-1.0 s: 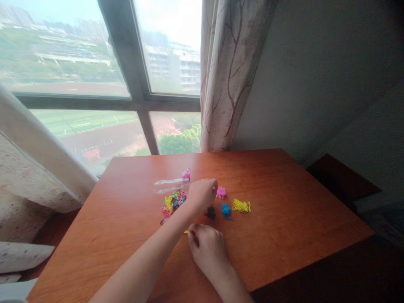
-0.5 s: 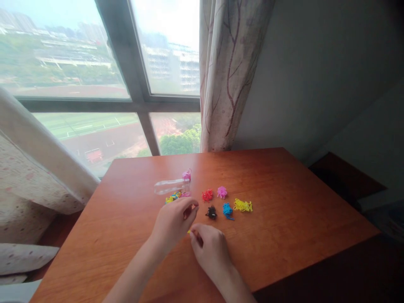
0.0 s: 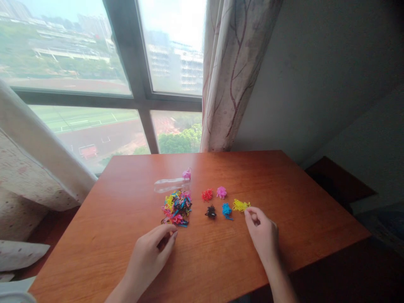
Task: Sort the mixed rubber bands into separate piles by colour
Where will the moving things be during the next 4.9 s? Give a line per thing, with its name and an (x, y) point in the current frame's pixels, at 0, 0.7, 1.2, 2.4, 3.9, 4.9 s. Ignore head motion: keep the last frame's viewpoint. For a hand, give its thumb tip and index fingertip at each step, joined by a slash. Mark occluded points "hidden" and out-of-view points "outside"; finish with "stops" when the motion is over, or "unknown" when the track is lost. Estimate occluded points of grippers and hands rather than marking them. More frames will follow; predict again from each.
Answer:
blue rubber band: (185, 223) (185, 223) (185, 223) (185, 223) (185, 223) (227, 219)
left hand: (173, 234)/(176, 235) (173, 235)/(178, 236) (170, 230)/(174, 230) (174, 223)/(176, 224) (170, 235)/(173, 235) (171, 235)/(174, 236)
right hand: (247, 212)/(246, 214) (250, 205)/(248, 206) (226, 216)/(223, 218) (200, 232)/(197, 238) (195, 233)/(192, 236) (229, 221)/(227, 226)

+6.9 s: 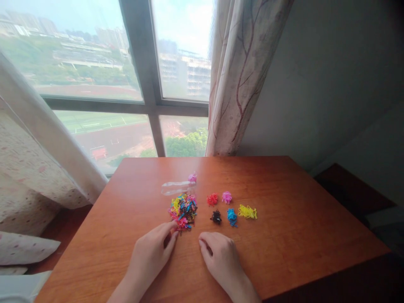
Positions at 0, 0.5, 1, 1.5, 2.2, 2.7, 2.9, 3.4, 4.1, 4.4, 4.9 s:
red rubber band: hidden (179, 232) (200, 204) (208, 199) (208, 201) hidden hidden hidden hidden hidden hidden
black rubber band: hidden hidden hidden hidden hidden (190, 227) (190, 228) (213, 224) (214, 223) hidden hidden
left hand: (175, 232)/(179, 228) (179, 234)/(182, 235) (199, 205)/(199, 209) (204, 197)/(205, 197) (178, 235)/(181, 237) (178, 237)/(181, 237) (179, 236)/(182, 237) (178, 237)/(182, 237) (178, 237)/(181, 237) (172, 233)/(176, 231) (177, 235)/(178, 234)
right hand: (205, 242)/(201, 247) (205, 241)/(201, 247) (206, 243)/(200, 245) (205, 243)/(199, 245) (202, 239)/(199, 242) (195, 230)/(191, 233) (196, 232)/(192, 235) (219, 228)/(216, 233) (219, 229)/(217, 235) (207, 236)/(205, 243) (206, 238)/(205, 246)

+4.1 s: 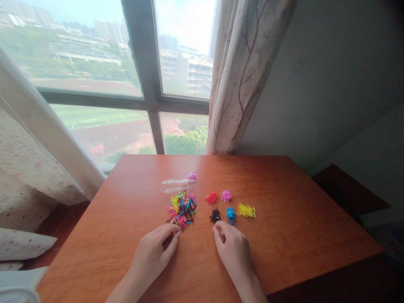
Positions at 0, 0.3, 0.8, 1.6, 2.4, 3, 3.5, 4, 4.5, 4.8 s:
pink rubber band: hidden (179, 230) (179, 230) (179, 230) (179, 230) (179, 230) (181, 232) (182, 234) (229, 201) (231, 193)
left hand: (177, 235)/(180, 235) (171, 231)/(175, 229) (176, 233)/(177, 232) (191, 216)/(193, 219) (187, 209)/(188, 210) (172, 231)/(175, 228) (173, 235)/(179, 236) (176, 236)/(180, 240) (174, 235)/(178, 238) (175, 235)/(178, 237)
right hand: (218, 227)/(216, 233) (206, 234)/(204, 241) (205, 236)/(204, 244) (205, 236)/(203, 242) (205, 237)/(203, 243) (198, 238)/(194, 243) (194, 238)/(191, 243) (188, 237)/(185, 241) (233, 203)/(230, 205) (235, 195)/(232, 193)

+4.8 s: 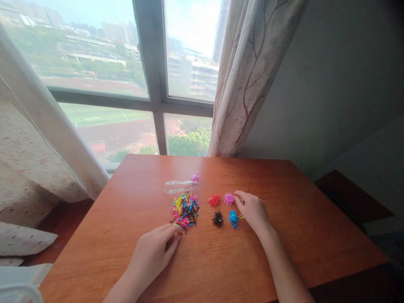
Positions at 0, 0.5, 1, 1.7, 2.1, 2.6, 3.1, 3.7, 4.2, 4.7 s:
red rubber band: hidden hidden hidden hidden hidden hidden hidden (181, 227) (208, 199) (211, 196)
left hand: (177, 236)/(180, 238) (177, 236)/(180, 238) (177, 236)/(181, 237) (176, 236)/(180, 236) (174, 230)/(179, 221) (175, 234)/(180, 231) (174, 230)/(177, 226) (177, 230)/(180, 228) (205, 201)/(207, 204) (207, 197)/(209, 199)
right hand: (238, 198)/(235, 196) (236, 212)/(232, 211) (241, 200)/(239, 203) (236, 204)/(232, 206) (208, 236)/(202, 240) stops

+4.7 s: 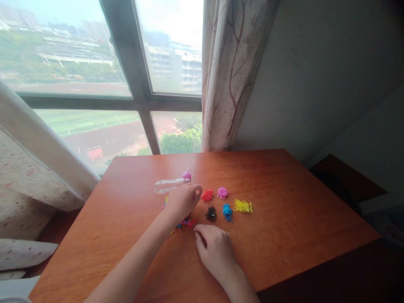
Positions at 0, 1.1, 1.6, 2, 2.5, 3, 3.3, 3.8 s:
black rubber band: hidden hidden hidden hidden (180, 237) (177, 232) (174, 228) (172, 229)
left hand: (199, 194)/(201, 195) (169, 235)/(174, 232) (170, 235)/(174, 231) (169, 236)/(174, 232) (169, 236)/(174, 232) (169, 235)/(174, 231) (169, 234)/(174, 230) (172, 234)/(177, 231)
right hand: (201, 234)/(194, 235) (193, 232)/(188, 232) (186, 231)/(182, 235) (192, 234)/(188, 236) (188, 239)/(186, 242) (182, 233)/(179, 237) (182, 231)/(178, 231) (178, 230)/(175, 233)

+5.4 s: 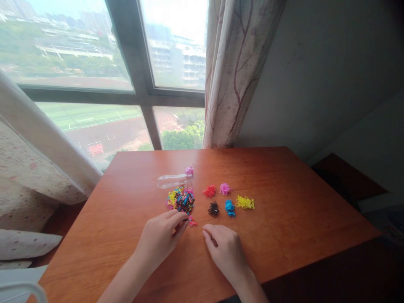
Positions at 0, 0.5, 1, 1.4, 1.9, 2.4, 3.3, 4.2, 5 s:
black rubber band: (188, 221) (213, 212) (214, 221) (211, 220) hidden hidden hidden hidden hidden
red rubber band: (193, 225) (193, 225) (193, 225) (193, 225) (193, 225) (191, 226) (186, 227) (207, 184) (202, 186)
left hand: (185, 221)/(187, 221) (209, 213)/(209, 215) (208, 212)/(206, 215) (181, 220)/(183, 221) (177, 232)/(179, 233) (177, 231)/(180, 234) (176, 234)/(183, 230) (205, 187)/(206, 189) (185, 219)/(187, 222)
right hand: (209, 232)/(203, 233) (209, 233)/(204, 238) (210, 233)/(204, 238) (219, 228)/(212, 223) (208, 227)/(202, 221) (199, 227)/(197, 231) (194, 233)/(190, 234) (197, 227)/(192, 229) (195, 226)/(193, 229)

